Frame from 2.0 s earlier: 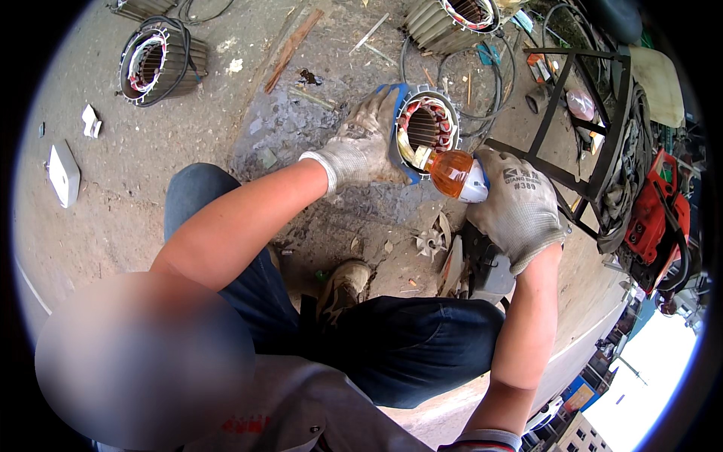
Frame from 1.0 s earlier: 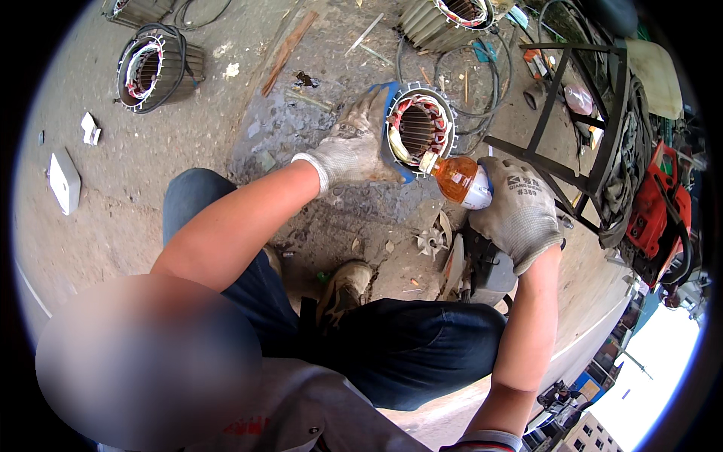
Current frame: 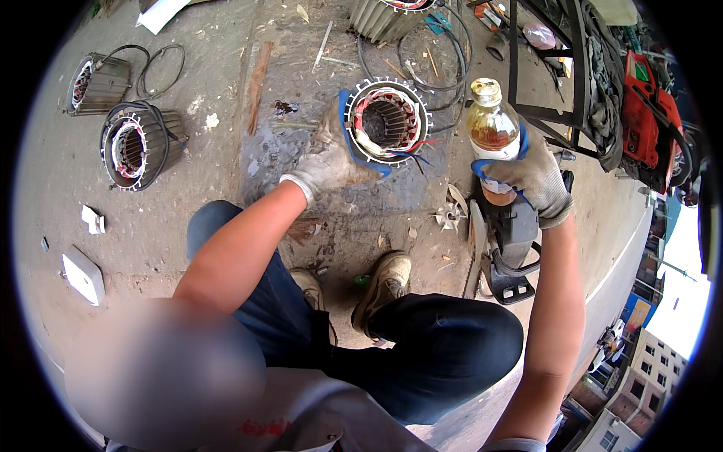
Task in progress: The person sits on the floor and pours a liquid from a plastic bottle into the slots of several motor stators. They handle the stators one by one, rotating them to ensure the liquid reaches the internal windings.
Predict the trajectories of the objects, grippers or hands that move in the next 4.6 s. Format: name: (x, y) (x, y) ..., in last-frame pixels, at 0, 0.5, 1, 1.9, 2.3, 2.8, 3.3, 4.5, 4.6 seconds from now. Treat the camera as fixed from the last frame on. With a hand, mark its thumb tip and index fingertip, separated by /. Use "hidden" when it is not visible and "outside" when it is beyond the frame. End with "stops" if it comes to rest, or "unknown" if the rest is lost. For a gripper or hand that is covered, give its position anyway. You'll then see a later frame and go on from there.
finned motor stator with red and blue leads: (384, 121) (384, 122) (378, 126) (351, 139) (346, 139) (342, 138) (354, 125) (360, 124) (362, 124)
plastic bottle of amber liquid: (494, 140) (479, 87) (450, 73) (429, 106) (427, 108) (425, 137) (451, 82) (462, 152) (462, 152)
left hand: (386, 177)/(386, 111) (393, 184)/(360, 99) (392, 172)/(359, 105) (309, 178)/(304, 102) (353, 194)/(320, 132) (302, 187)/(290, 125) (367, 172)/(352, 113) (365, 177)/(343, 100) (367, 175)/(345, 100)
right hand: (480, 168)/(487, 122) (463, 104)/(472, 80) (425, 69)/(454, 57) (392, 106)/(448, 92) (391, 108)/(447, 98) (392, 136)/(444, 126) (421, 88)/(453, 67) (462, 181)/(463, 123) (461, 182)/(460, 123)

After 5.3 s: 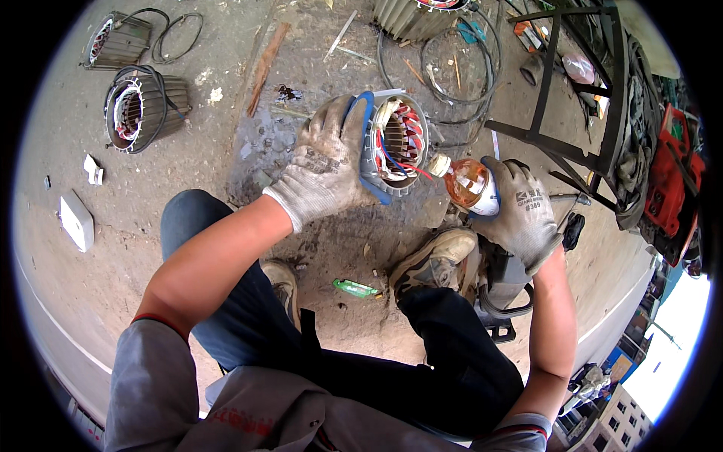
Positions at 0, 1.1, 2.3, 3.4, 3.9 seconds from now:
finned motor stator with red and blue leads: (393, 139) (399, 145) (395, 145) (386, 131) (382, 126)
plastic bottle of amber liquid: (474, 188) (472, 191) (475, 192) (471, 166) (462, 154)
left hand: (378, 197)/(361, 95) (385, 199)/(377, 99) (383, 199)/(369, 96) (365, 183)/(355, 85) (361, 172)/(363, 100)
right hand: (480, 214)/(490, 158) (480, 212)/(487, 161) (482, 214)/(490, 167) (480, 191)/(491, 146) (477, 179)/(481, 138)

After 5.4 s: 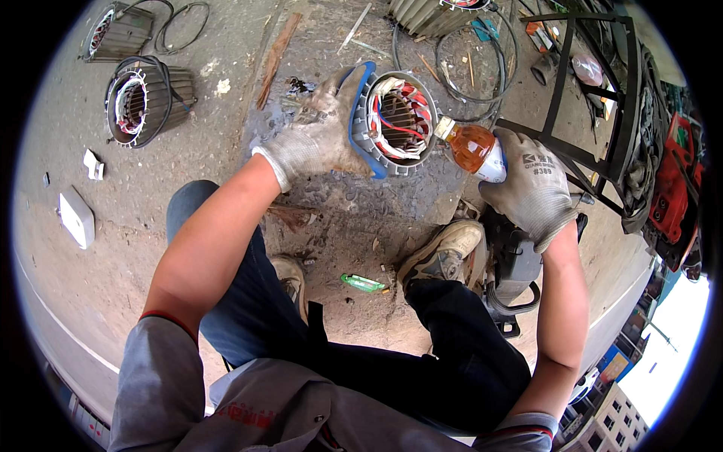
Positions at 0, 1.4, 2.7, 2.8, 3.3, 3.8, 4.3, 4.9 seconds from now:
plastic bottle of amber liquid: (480, 154) (475, 133) (470, 123) (468, 117) (463, 111) (464, 110) (470, 118) (472, 123)
left hand: (375, 169)/(373, 85) (375, 168)/(377, 87) (366, 169)/(367, 79) (370, 168)/(369, 83) (363, 171)/(359, 69) stops
right hand: (496, 177)/(499, 137) (491, 158)/(497, 128) (489, 149)/(495, 114) (486, 144)/(493, 108) (481, 141)/(486, 104) (481, 139)/(486, 97) (488, 145)/(494, 109) (490, 146)/(496, 115)

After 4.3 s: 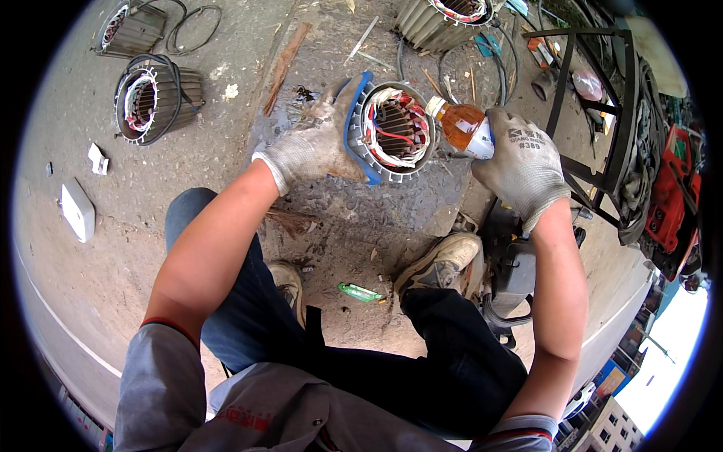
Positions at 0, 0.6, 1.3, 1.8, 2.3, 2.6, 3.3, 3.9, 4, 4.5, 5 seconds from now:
finned motor stator with red and blue leads: (392, 129) (392, 130) (386, 132) (382, 134) (366, 140) (371, 141) (387, 136) (389, 140) (389, 141) (388, 140) (382, 138)
plastic bottle of amber liquid: (470, 132) (472, 137) (442, 111) (445, 114) (484, 130) (523, 180) (469, 166) (446, 137) (445, 135) (443, 140) (434, 144)
left hand: (365, 182)/(365, 84) (366, 182)/(366, 85) (370, 187)/(370, 85) (369, 160)/(366, 77) (389, 146)/(397, 82) (402, 128)/(400, 82) (438, 123)/(422, 102) (438, 112)/(426, 96) (439, 111)/(425, 97) (437, 112)/(423, 94) (440, 115)/(420, 94)
right hand: (487, 159)/(493, 124) (489, 159)/(496, 129) (462, 141)/(468, 102) (458, 149)/(469, 103) (478, 162)/(490, 118) (505, 215)/(516, 154) (467, 210)/(473, 138) (459, 172)/(469, 119) (460, 169)/(470, 117) (459, 175)/(464, 114) (456, 177)/(460, 128)

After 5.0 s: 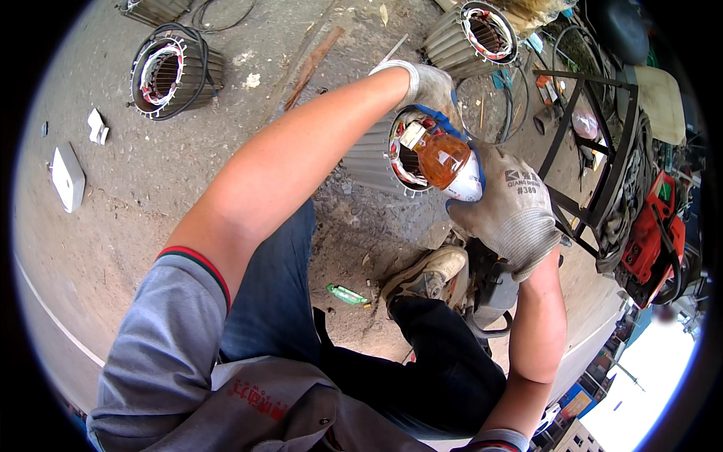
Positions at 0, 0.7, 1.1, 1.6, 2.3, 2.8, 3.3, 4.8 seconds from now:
plastic bottle of amber liquid: (451, 167) (452, 172) (453, 182) (455, 188) (462, 202) (460, 203) (459, 205) (468, 215)
left hand: (453, 140)/(436, 115) (449, 135)/(445, 119) (444, 134)/(444, 119) (447, 134)/(452, 125) (455, 139)/(449, 124) (457, 140)/(442, 118) (453, 137)/(451, 124) (458, 139)/(440, 119)
right hand: (466, 200)/(476, 156) (468, 204)/(477, 158) (471, 213)/(479, 166) (470, 218)/(479, 171) (478, 226)/(485, 184) (474, 227)/(483, 184) (474, 230)/(481, 184) (481, 242)/(491, 196)

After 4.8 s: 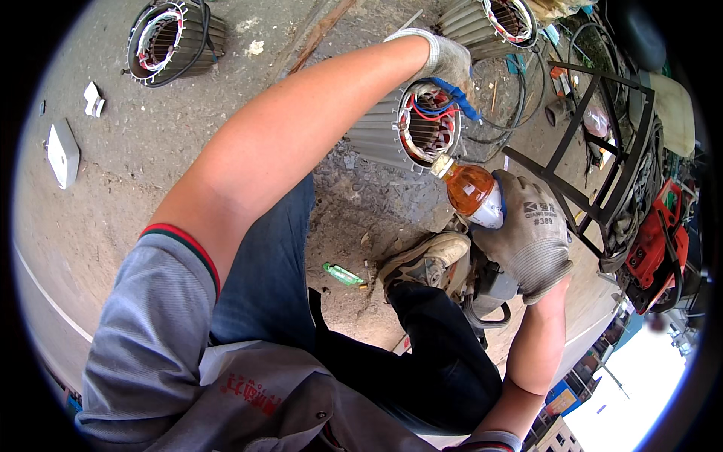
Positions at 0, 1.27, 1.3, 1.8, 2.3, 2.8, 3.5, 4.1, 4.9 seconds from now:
plastic bottle of amber liquid: (477, 198) (481, 198) (481, 198) (479, 198) (482, 194) (467, 172) (469, 142) (472, 129) (477, 120)
left hand: (469, 118)/(451, 97) (465, 118)/(456, 97) (466, 119)/(455, 97) (467, 119)/(453, 99) (465, 116)/(461, 98) (469, 122)/(446, 94) (471, 118)/(447, 93) (473, 110)/(452, 92) (502, 57)/(463, 81)
right hand: (489, 228)/(501, 180) (493, 226)/(504, 182) (492, 226)/(504, 182) (489, 227)/(502, 182) (493, 223)/(504, 179) (479, 201)/(488, 151) (479, 174)/(490, 136) (480, 162)/(496, 125) (486, 152)/(503, 116)

